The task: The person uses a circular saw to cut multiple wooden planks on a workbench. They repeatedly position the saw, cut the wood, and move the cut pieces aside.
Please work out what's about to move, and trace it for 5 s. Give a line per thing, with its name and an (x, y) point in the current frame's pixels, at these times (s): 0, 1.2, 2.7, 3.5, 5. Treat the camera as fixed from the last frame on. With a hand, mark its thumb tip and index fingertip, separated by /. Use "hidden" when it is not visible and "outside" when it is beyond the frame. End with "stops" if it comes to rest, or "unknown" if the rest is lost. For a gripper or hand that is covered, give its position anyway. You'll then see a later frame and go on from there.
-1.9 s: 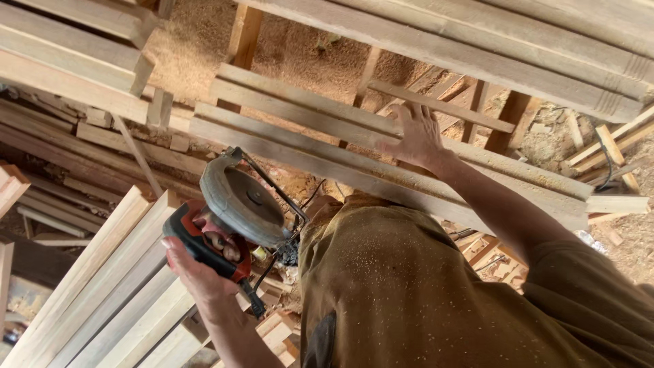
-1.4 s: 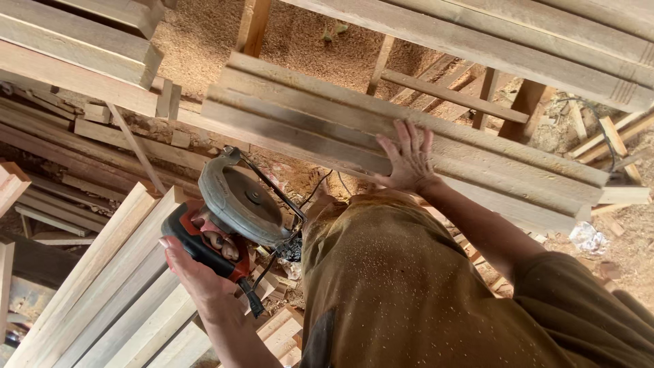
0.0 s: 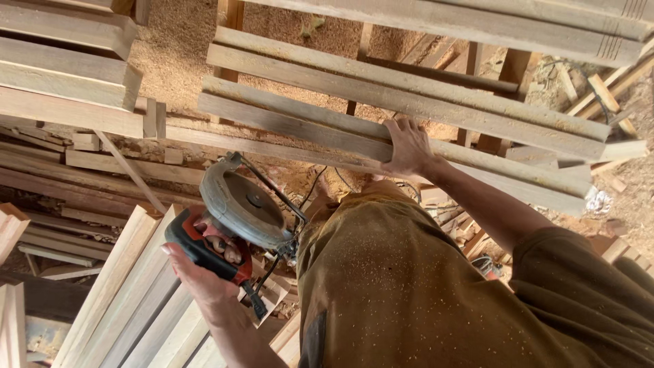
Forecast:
red and grey circular saw: (233, 223) (247, 189) (323, 127) (324, 124) (320, 112)
pale wooden beam with grooved ends: (390, 143) (469, 105) (494, 128) (492, 126) (487, 128)
left hand: (165, 247)/(197, 215) (195, 194)/(210, 169) (291, 99)/(308, 87) (292, 97)/(313, 107) (289, 84)/(306, 100)
right hand: (382, 168)/(384, 120) (320, 105)/(333, 48) (362, 116)/(380, 85) (360, 116)/(379, 87) (359, 119)/(378, 91)

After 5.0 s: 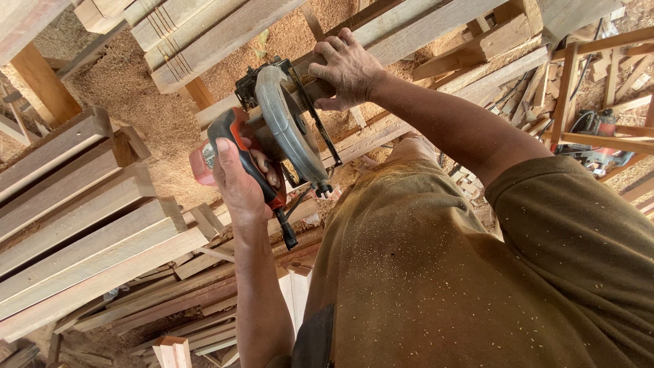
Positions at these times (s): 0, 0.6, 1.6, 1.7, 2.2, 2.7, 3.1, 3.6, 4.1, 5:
red and grey circular saw: (266, 141) (260, 134) (248, 132) (256, 148) (252, 144) (233, 119) (221, 202) (208, 239) (269, 228) (485, 84)
pale wooden beam with grooved ends: (434, 20) (434, 19) (429, 16) (426, 18) (422, 20) (427, 19) (427, 16) (346, 56) (335, 58) (361, 62)
left hand: (222, 144)/(250, 140) (212, 135)/(244, 137) (191, 133)/(228, 135) (205, 150)/(236, 143) (201, 147)/(231, 134) (173, 114)/(212, 114) (166, 222)/(184, 187) (159, 272)/(171, 231) (217, 262)/(231, 218) (452, 82)/(454, 79)
right hand: (320, 106)/(317, 71) (320, 108)/(316, 72) (317, 108)/(312, 70) (317, 108)/(312, 68) (317, 110)/(313, 71) (318, 113)/(308, 69) (409, 65)/(391, 0) (302, 114)/(281, 64) outside (500, 5)/outside

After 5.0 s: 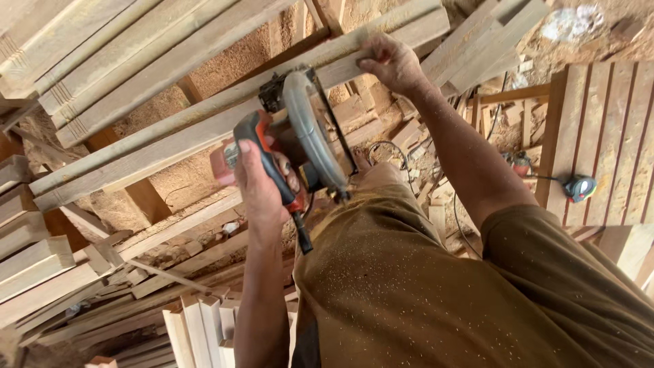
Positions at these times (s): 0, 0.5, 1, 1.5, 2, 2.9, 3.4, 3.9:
red and grey circular saw: (289, 145) (343, 120) (345, 114) (339, 110) (336, 108) (329, 94) (327, 88) (329, 88)
pale wooden beam with grooved ends: (243, 110) (260, 106) (260, 105) (255, 105) (252, 105) (246, 106) stops
left hand: (242, 147)/(271, 139) (298, 112)/(323, 115) (301, 109)/(321, 117) (296, 104)/(315, 112) (290, 100)/(311, 109) (283, 85)/(304, 96) (280, 77)/(301, 89) (281, 75)/(304, 88)
right hand: (361, 65)/(363, 58) (365, 71)/(365, 50) (363, 75)/(362, 49) stops

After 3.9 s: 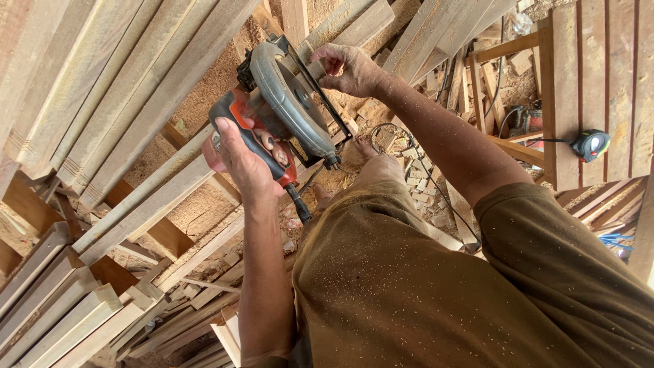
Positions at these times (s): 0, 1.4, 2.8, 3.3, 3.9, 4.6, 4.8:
red and grey circular saw: (272, 119) (282, 142) (192, 214) (167, 312) (160, 342) (184, 335) (193, 331)
pale wooden beam with grooved ends: (215, 141) (224, 133) (220, 131) (177, 155) (158, 138) outside outside
left hand: (217, 123)/(248, 125) (228, 148)/(257, 147) (136, 241)/(167, 216) (134, 348)/(147, 319) outside/(152, 343) outside/(163, 347) outside/(171, 344)
right hand: (320, 85)/(311, 59) (314, 83)/(313, 60) (322, 60)/(325, 49) (195, 176)/(162, 127) (180, 167)/(133, 129) unknown

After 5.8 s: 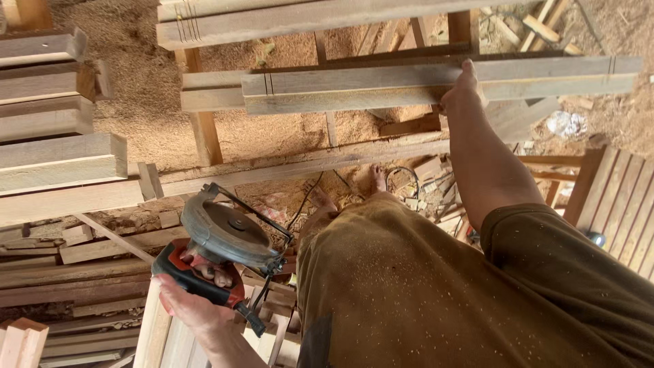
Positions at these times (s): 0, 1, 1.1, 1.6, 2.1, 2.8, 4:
red and grey circular saw: (219, 247) (251, 137) (253, 131) (256, 122) (256, 118) (254, 113) (252, 94)
pale wooden beam with grooved ends: (450, 84) (426, 95) (425, 95) (419, 98) stops
left hand: (156, 283)/(178, 258) (210, 123)/(238, 132) (212, 117)/(239, 125) (213, 104)/(240, 114) (213, 100)/(235, 111) (212, 95)/(236, 109) (207, 74)/(232, 93)
right hand: (468, 59)/(472, 96) (302, 104)/(314, 78) (302, 105)/(313, 80) stops

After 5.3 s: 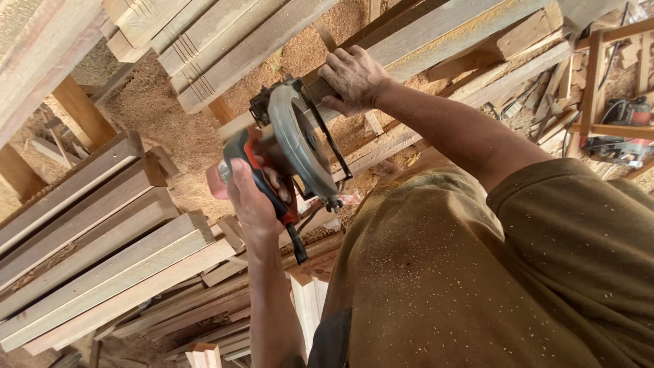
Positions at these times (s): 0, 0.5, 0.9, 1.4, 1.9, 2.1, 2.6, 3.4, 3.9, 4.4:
red and grey circular saw: (282, 158) (264, 131) (245, 101) (270, 211) (272, 229) (291, 223) (403, 164) (498, 70) (507, 53) (510, 42)
pale wooden beam with grooved ends: (450, 31) (453, 25) (453, 25) (463, 8) (363, 20) (346, 30) (310, 49) (341, 53) stops
left hand: (230, 160)/(260, 151) (212, 133)/(243, 134) (187, 93)/(220, 100) (230, 223)/(236, 194) (238, 253)/(240, 224) (257, 250)/(255, 220) (365, 188)/(372, 161) (473, 59)/(472, 62) (481, 32)/(479, 47) (485, 20)/(480, 43)
right hand: (325, 103)/(329, 70) (324, 104)/(329, 74) (325, 100)/(328, 71) (408, 85)/(379, 22) (276, 67)/(248, 10) outside outside/(557, 6) (488, 24)/outside (492, 28)/outside (495, 29)/outside

